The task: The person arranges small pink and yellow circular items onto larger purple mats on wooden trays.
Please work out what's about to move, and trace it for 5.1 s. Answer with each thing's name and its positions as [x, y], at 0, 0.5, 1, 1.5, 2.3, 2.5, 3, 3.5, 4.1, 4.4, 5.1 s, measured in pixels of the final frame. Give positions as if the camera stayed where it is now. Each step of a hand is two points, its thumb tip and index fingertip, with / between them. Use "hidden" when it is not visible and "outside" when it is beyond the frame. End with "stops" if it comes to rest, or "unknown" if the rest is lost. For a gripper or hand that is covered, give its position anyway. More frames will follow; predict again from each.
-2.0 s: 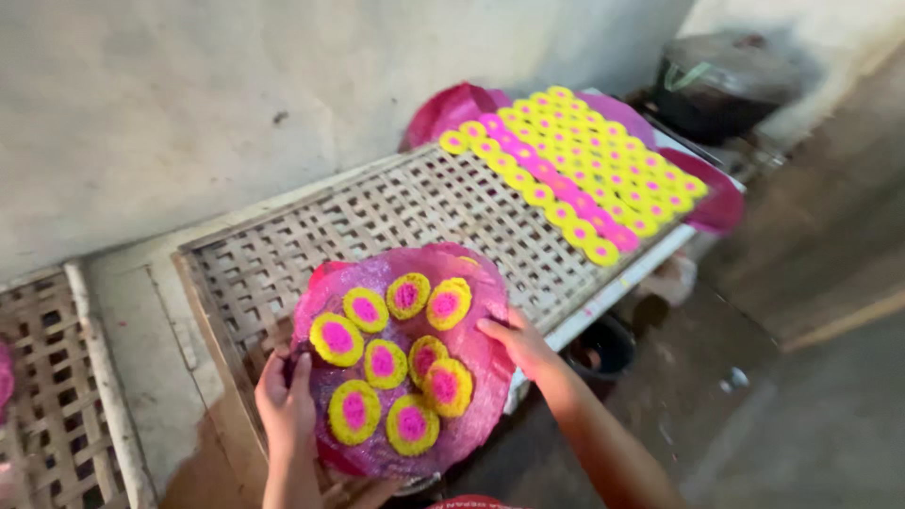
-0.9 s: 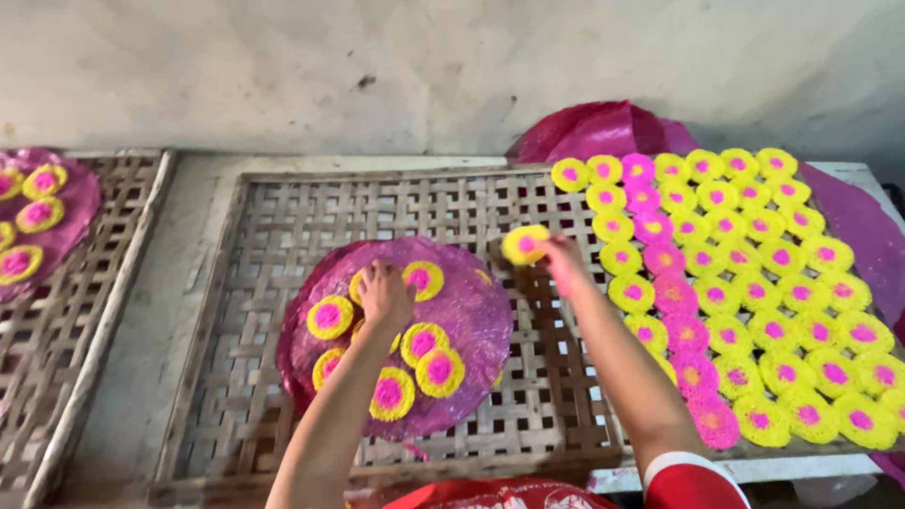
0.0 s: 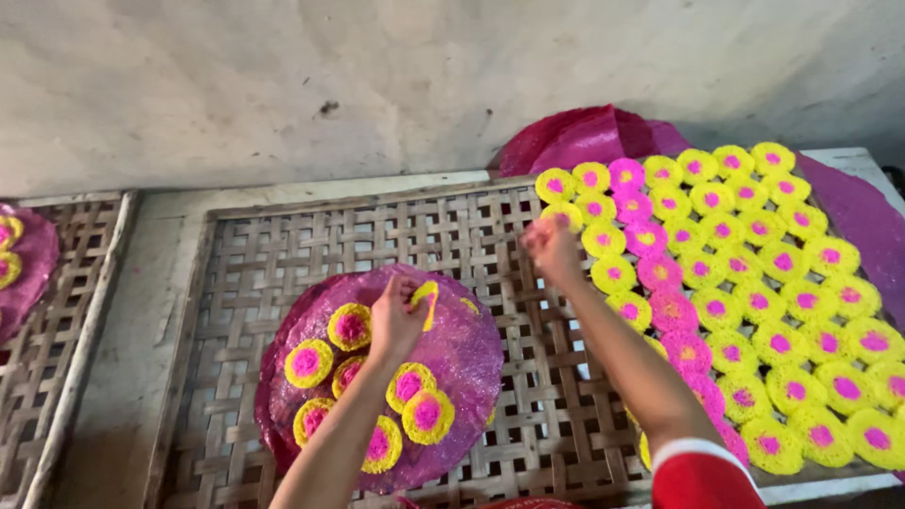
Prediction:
yellow disc with pink center: [424, 304] [559, 248] [562, 239] stops
yellow disc with pink center: [351, 327] [365, 311] [373, 306] [569, 281] [573, 274] stops
yellow disc with pink center: [427, 416] [427, 416] [427, 416] [427, 416] [421, 401] [427, 395] [590, 307] [584, 315] stops
yellow disc with pink center: [410, 386] [410, 386] [410, 386] [410, 386] [418, 368] [420, 364] [419, 371] [471, 378] [601, 350] [593, 357] [593, 357]
yellow disc with pink center: [349, 378] [349, 378] [349, 378] [349, 378] [349, 378] [349, 378] [349, 378] [349, 378] [349, 378] [364, 368] [588, 390]
left hand: [431, 295]/[418, 283] [372, 308]/[349, 285] [384, 310]/[372, 301] [442, 383]/[438, 348] [424, 369]/[408, 341] [419, 357]/[408, 336] [420, 370]/[413, 355] [485, 384]/[473, 361] [359, 365]/[349, 341] [364, 366]/[353, 352] [349, 427]/[345, 394]
right hand: [530, 229]/[529, 242] [565, 245]/[571, 228] [549, 256]/[565, 224] [570, 279]/[574, 264] [445, 412]/[445, 393] [443, 413]/[440, 396] [596, 303]/[608, 290] [529, 362]/[499, 368] [612, 346]/[624, 322] [570, 370]/[587, 349] [589, 387]/[604, 366]

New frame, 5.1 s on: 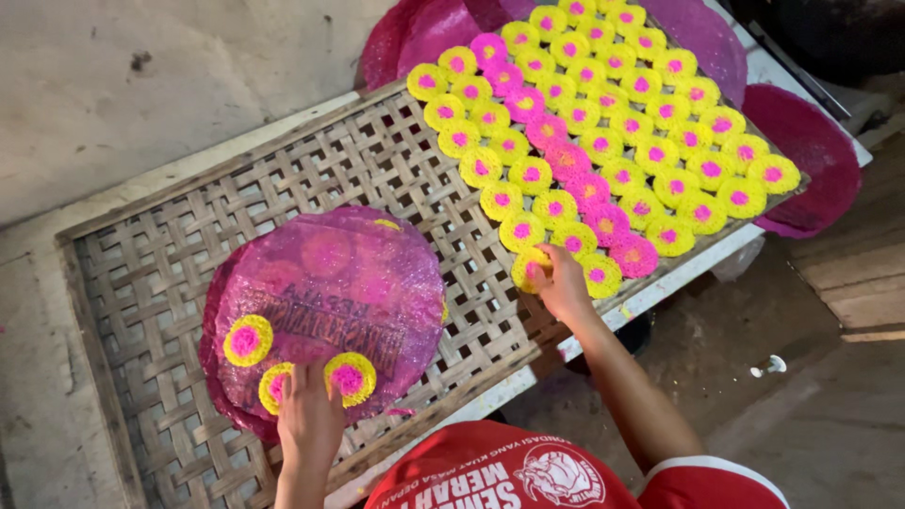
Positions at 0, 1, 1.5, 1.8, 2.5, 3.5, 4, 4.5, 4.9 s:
yellow disc with pink center: [349, 379] [568, 284] [571, 298] stops
yellow disc with pink center: [247, 341] [262, 318] [290, 316] [290, 305] [348, 189] [389, 92] stops
yellow disc with pink center: [280, 387] [280, 387] [280, 387] [280, 387] [280, 387] [294, 318] [401, 161] [407, 133] [404, 125]
round purple plastic mat: [331, 317] [331, 317] [362, 307] [359, 306] [326, 323] [356, 315] [356, 312] [226, 358] [69, 443]
left hand: [338, 385]/[321, 358] [279, 327]/[237, 324] [289, 321]/[262, 317] [282, 303]/[251, 295] [279, 347]/[227, 337] [268, 333]/[265, 326] [250, 329]/[246, 326] [100, 415]/[84, 409] [8, 462]/outside
right hand: [532, 269]/[539, 248] [573, 287]/[581, 271] [519, 292]/[523, 270] [405, 307]/[400, 289] [361, 197]/[366, 192] [335, 260]/[334, 266] [400, 174]/[409, 173] [412, 157]/[408, 129] [350, 272]/[343, 259]

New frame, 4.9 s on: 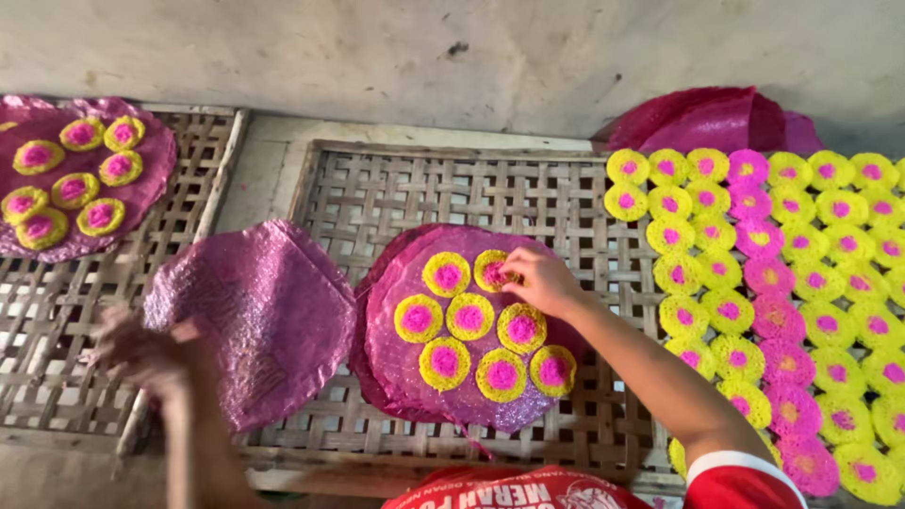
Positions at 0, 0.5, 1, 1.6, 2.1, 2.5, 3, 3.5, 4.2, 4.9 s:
yellow disc with pink center: [493, 270] [520, 242] [625, 224] [631, 208] stops
yellow disc with pink center: [447, 274] [457, 274] [445, 278] [592, 264] [656, 245] [634, 247] stops
yellow disc with pink center: [549, 277] [549, 277] [549, 277] [549, 277] [562, 267] [617, 286] [642, 292] stops
yellow disc with pink center: [522, 328] [522, 328] [522, 328] [522, 328] [522, 328] [522, 328] [526, 318] [626, 335] [642, 334] [642, 334]
yellow disc with pink center: [553, 370] [553, 370] [553, 370] [553, 370] [553, 370] [553, 370] [553, 370] [553, 370] [579, 381] [615, 374]
left hand: [211, 306]/[191, 290] [455, 270]/[465, 247] [443, 278]/[439, 261] [561, 280]/[545, 253] [557, 273]/[543, 259] [535, 314]/[532, 276] [528, 318]/[515, 301] [541, 357]/[548, 321] [581, 397]/[577, 372] [498, 362]/[487, 345]
right hand: [502, 286]/[501, 271] [532, 244]/[540, 239] [634, 221]/[644, 210] [605, 257]/[604, 246] [645, 251]/[651, 233] [615, 285]/[623, 271] [616, 307]/[625, 287] [628, 328]/[639, 312] [585, 366]/[573, 360] [596, 383]/[614, 364]

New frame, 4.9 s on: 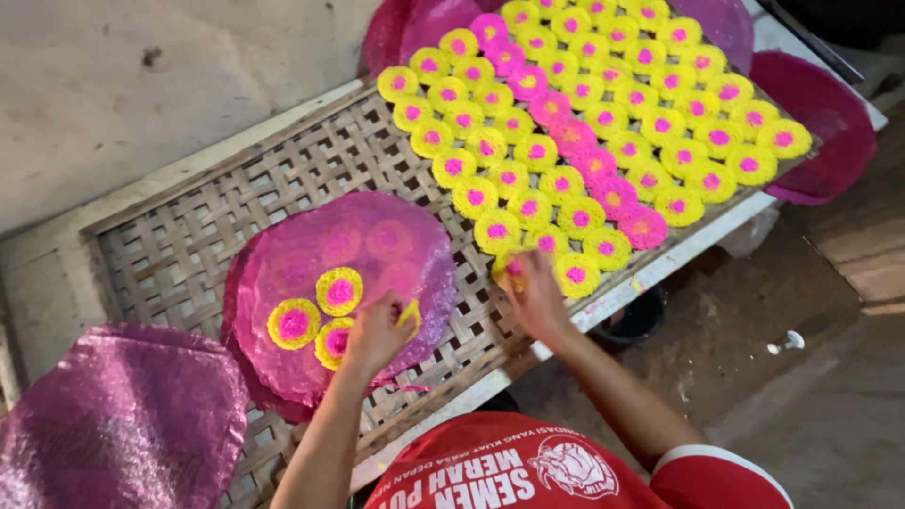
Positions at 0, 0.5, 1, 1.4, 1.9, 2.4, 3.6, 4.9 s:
yellow disc with pink center: [512, 269] [527, 258] stops
yellow disc with pink center: [409, 317] [544, 299] [551, 294] stops
yellow disc with pink center: [293, 324] [293, 324] [301, 323] [449, 236] [403, 85] [383, 96] stops
yellow disc with pink center: [338, 291] [338, 291] [369, 296] [357, 294] [369, 291] [304, 321] [407, 130] [394, 122]
yellow disc with pink center: [337, 344] [337, 344] [337, 344] [337, 344] [337, 344] [337, 344] [336, 316] [409, 151]
round purple plastic mat: [344, 300] [344, 300] [377, 301] [394, 279] [418, 243] [357, 288] [357, 288] [350, 280]
left hand: [417, 316]/[401, 308] [349, 274]/[318, 250] [368, 288]/[351, 277] [354, 271]/[333, 251] [340, 269]/[323, 252] [303, 324]/[275, 314] [355, 347]/[334, 329] [281, 336]/[241, 326]
right hand: [502, 286]/[508, 262] [545, 300]/[552, 281] [483, 299]/[478, 284] [459, 224]/[455, 219] [401, 84]/[406, 67] [344, 250]/[333, 241] [414, 125]/[413, 106] [428, 155]/[422, 133]

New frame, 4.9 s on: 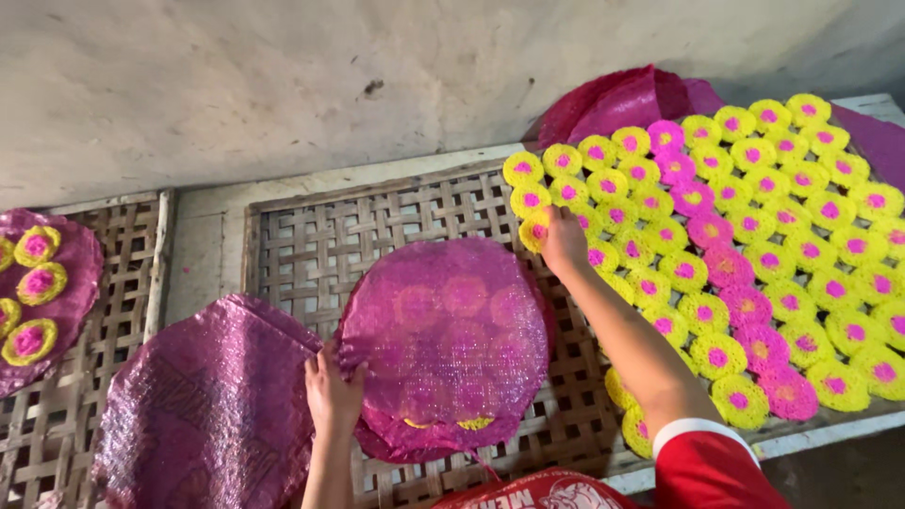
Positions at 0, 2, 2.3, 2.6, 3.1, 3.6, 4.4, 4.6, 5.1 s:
yellow disc with pink center: [539, 232] [506, 237] stops
yellow disc with pink center: hidden [349, 351] [349, 351] [349, 351] [349, 351] [411, 313] [529, 273] [520, 271] [520, 271]
yellow disc with pink center: hidden [313, 332] [313, 332] [313, 332] [313, 332] [313, 332] [366, 318] [389, 319] [532, 302]
round purple plastic mat: [209, 410] [16, 484] hidden hidden hidden hidden hidden hidden hidden
round purple plastic mat: [444, 334] outside [40, 412] stops
round purple plastic mat: [441, 382] [441, 382] [412, 360] [414, 350] [348, 364] [324, 375] stops
left hand: [365, 365]/[334, 344] outside [318, 359]/[296, 330] [381, 349]/[362, 324] [307, 360]/[283, 335] [398, 311]/[382, 290] [408, 307]/[396, 293] [440, 324]/[430, 300] [412, 368]/[414, 340]
right hand: [547, 231]/[548, 210] [463, 385]/[465, 372] [429, 395]/[429, 384] [444, 380]/[444, 371] [462, 353]/[464, 343] [442, 319]/[452, 306] [543, 269]/[558, 251] [482, 303]/[467, 299] [547, 298]/[564, 281]

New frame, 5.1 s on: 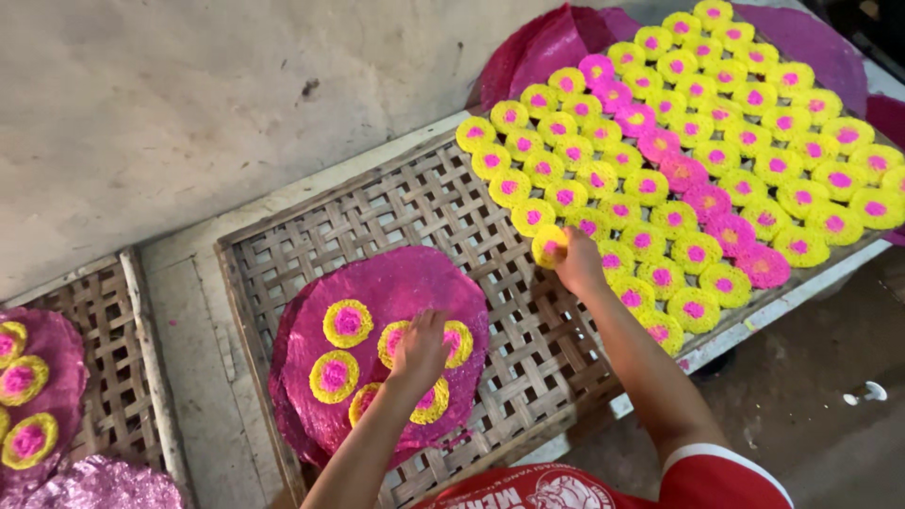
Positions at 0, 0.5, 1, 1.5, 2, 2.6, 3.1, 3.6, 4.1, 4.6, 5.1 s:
yellow disc with pink center: [451, 344] [500, 344] [573, 272] stops
yellow disc with pink center: [397, 345] [397, 345] [418, 333] [509, 347] [592, 317] [592, 315] [592, 315] [592, 315] hidden hidden hidden
yellow disc with pink center: [426, 399] [426, 399] [426, 399] [426, 399] [442, 398] [542, 385] [606, 353] [617, 342] hidden hidden hidden
yellow disc with pink center: [368, 406] [368, 406] [368, 406] [368, 406] [368, 406] [368, 406] [389, 417] [471, 368] [491, 152] [464, 128] [455, 122]
yellow disc with pink center: [346, 322] [346, 322] [346, 322] [346, 322] [346, 322] [346, 322] [346, 322] [346, 322] [346, 322] [377, 199] [410, 157]
left hand: [450, 344]/[444, 318] [497, 345]/[485, 333] [410, 337]/[392, 313] [492, 366]/[475, 347] [424, 396]/[413, 372] [463, 403]/[450, 376] [364, 420]/[352, 396] [452, 377]/[442, 358] [380, 305]/[356, 292] [378, 293]/[365, 291] [418, 261]/[406, 254]
right hand: [552, 249]/[562, 229] [511, 321]/[492, 325] [574, 271]/[578, 246] [512, 338]/[501, 335] [586, 314]/[596, 293] [544, 374]/[539, 360] [607, 350]/[614, 324] [490, 352]/[471, 353] [488, 161]/[487, 147] [470, 129]/[468, 113] [424, 238]/[420, 239]

